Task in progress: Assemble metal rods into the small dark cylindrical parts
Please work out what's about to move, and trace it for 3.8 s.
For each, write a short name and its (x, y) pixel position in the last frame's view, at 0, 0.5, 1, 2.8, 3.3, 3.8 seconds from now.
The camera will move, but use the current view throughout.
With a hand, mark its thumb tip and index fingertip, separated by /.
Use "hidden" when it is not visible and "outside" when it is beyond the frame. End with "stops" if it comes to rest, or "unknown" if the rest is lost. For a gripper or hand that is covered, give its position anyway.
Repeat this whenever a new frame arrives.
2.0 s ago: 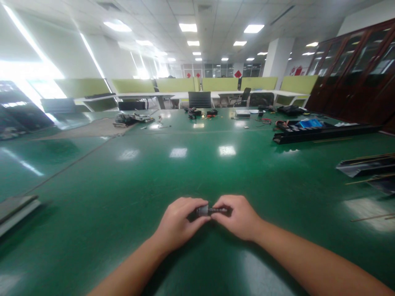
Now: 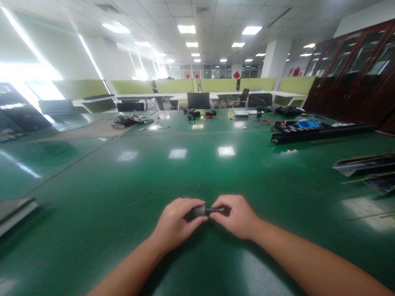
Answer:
dark cylindrical part with metal rod: (202, 210) (201, 210) (200, 208) (198, 207) (197, 206) (196, 204)
left hand: (204, 217)/(204, 205) (203, 217)/(204, 205) (202, 216)/(202, 203) (200, 214)/(200, 201) (199, 213)/(199, 200) (197, 211)/(197, 199)

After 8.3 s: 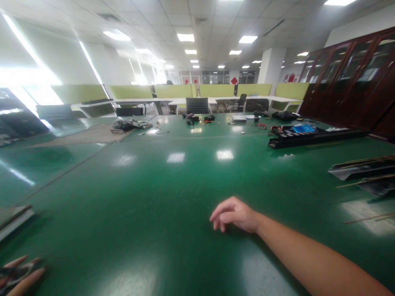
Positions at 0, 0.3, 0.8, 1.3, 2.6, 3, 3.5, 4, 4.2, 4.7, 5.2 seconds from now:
right hand: (220, 220)/(212, 221) (217, 219)/(211, 221) (214, 221)/(209, 223) (214, 215)/(212, 212) (217, 214)/(213, 200) (215, 214)/(211, 203) (212, 213)/(210, 210) stops

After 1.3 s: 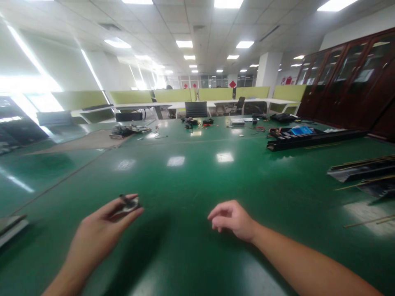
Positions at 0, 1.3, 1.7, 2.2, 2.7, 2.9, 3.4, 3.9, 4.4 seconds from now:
right hand: (212, 221)/(210, 217) (215, 219)/(211, 205) (213, 219)/(209, 208) (210, 219)/(208, 215) (210, 220)/(209, 218) stops

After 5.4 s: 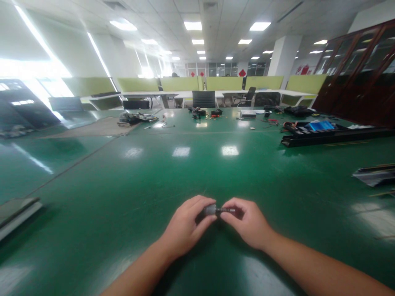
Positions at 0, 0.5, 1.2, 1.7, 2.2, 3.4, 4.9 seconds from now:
dark cylindrical part with metal rod: (212, 210) (211, 209) (211, 209) (210, 208) (209, 208) (208, 205) (206, 204)
left hand: (213, 217)/(216, 205) (212, 217)/(215, 205) (212, 216)/(215, 204) (212, 215)/(215, 203) (211, 215)/(214, 203) (209, 213)/(212, 201) (207, 212)/(210, 199)

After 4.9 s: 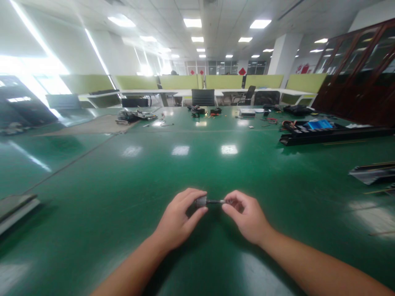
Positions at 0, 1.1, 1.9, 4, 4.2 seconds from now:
right hand: (225, 206)/(224, 206) (225, 206)/(224, 205) (220, 205)/(221, 212) (217, 244)/(210, 230) (217, 247)/(210, 230)

